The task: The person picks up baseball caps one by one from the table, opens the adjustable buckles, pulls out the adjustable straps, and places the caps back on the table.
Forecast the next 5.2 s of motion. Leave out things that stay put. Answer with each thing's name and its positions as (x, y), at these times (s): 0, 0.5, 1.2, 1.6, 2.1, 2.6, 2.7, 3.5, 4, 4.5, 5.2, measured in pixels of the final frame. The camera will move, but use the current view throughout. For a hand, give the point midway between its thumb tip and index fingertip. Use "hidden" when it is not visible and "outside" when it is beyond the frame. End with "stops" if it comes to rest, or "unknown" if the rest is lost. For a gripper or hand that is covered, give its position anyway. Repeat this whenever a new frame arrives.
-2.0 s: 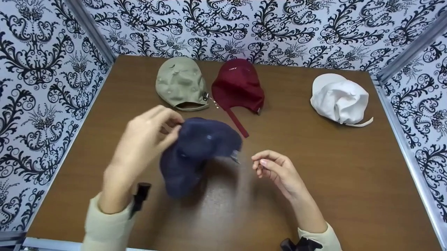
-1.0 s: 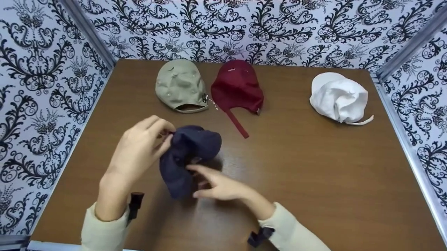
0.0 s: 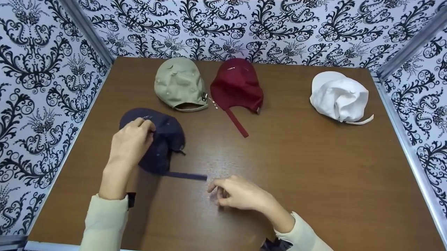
navy blue baseball cap: (156, 137) (146, 122) (142, 104) (140, 103) (150, 106) (139, 101) (139, 100) (134, 95) stops
left hand: (153, 133) (142, 112) (133, 98) (136, 104) (149, 108) (134, 104) (135, 103) (137, 104) (144, 109) (167, 118) (186, 132)
right hand: (215, 199) (225, 196) (255, 184) (265, 181) (268, 180) (273, 179) (273, 180) (275, 179) (290, 160) (325, 115) (354, 95)

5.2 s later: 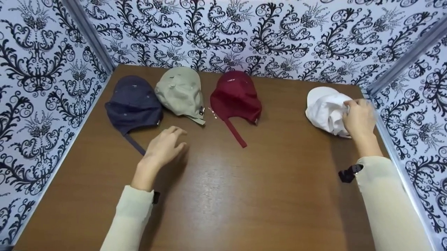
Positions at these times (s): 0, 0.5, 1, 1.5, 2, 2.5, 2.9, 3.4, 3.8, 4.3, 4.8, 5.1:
white baseball cap: (330, 112) (328, 112) (321, 123) (304, 132) (274, 143) (257, 138) (252, 138) (249, 131) (246, 128) (247, 129) stops
left hand: (186, 140) (191, 143) (196, 145) (211, 150) (238, 163) (253, 166) (251, 158) (248, 145) (246, 141) (246, 152) (245, 154) (244, 155)
right hand: (347, 109) (345, 114) (335, 114) (323, 115) (293, 120) (273, 114) (267, 111) (275, 136) (247, 168) (258, 154) unknown

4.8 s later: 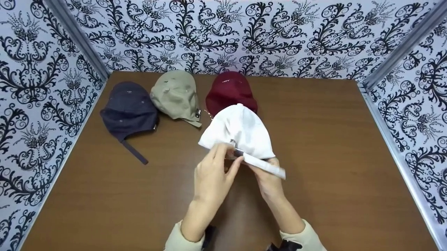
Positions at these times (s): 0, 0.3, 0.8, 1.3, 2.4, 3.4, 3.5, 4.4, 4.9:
white baseball cap: (239, 132) (241, 133) (243, 135) (248, 136) (249, 138) (244, 140) (244, 141) (241, 149) (242, 157)
left hand: (239, 156) (239, 156) (235, 158) (241, 160) (232, 157) (207, 151) (207, 151) (199, 155) (229, 136)

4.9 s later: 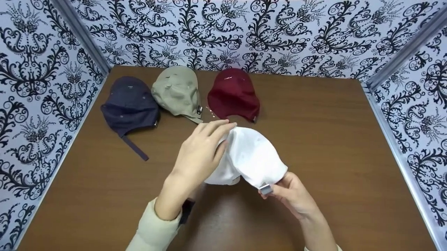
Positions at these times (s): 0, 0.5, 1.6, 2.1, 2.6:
white baseball cap: (244, 155) (243, 165) (282, 172) (302, 151) (296, 144)
left hand: (232, 135) (233, 140) (282, 145) (305, 124) (301, 117)
right hand: (267, 186) (266, 193) (307, 207) unknown

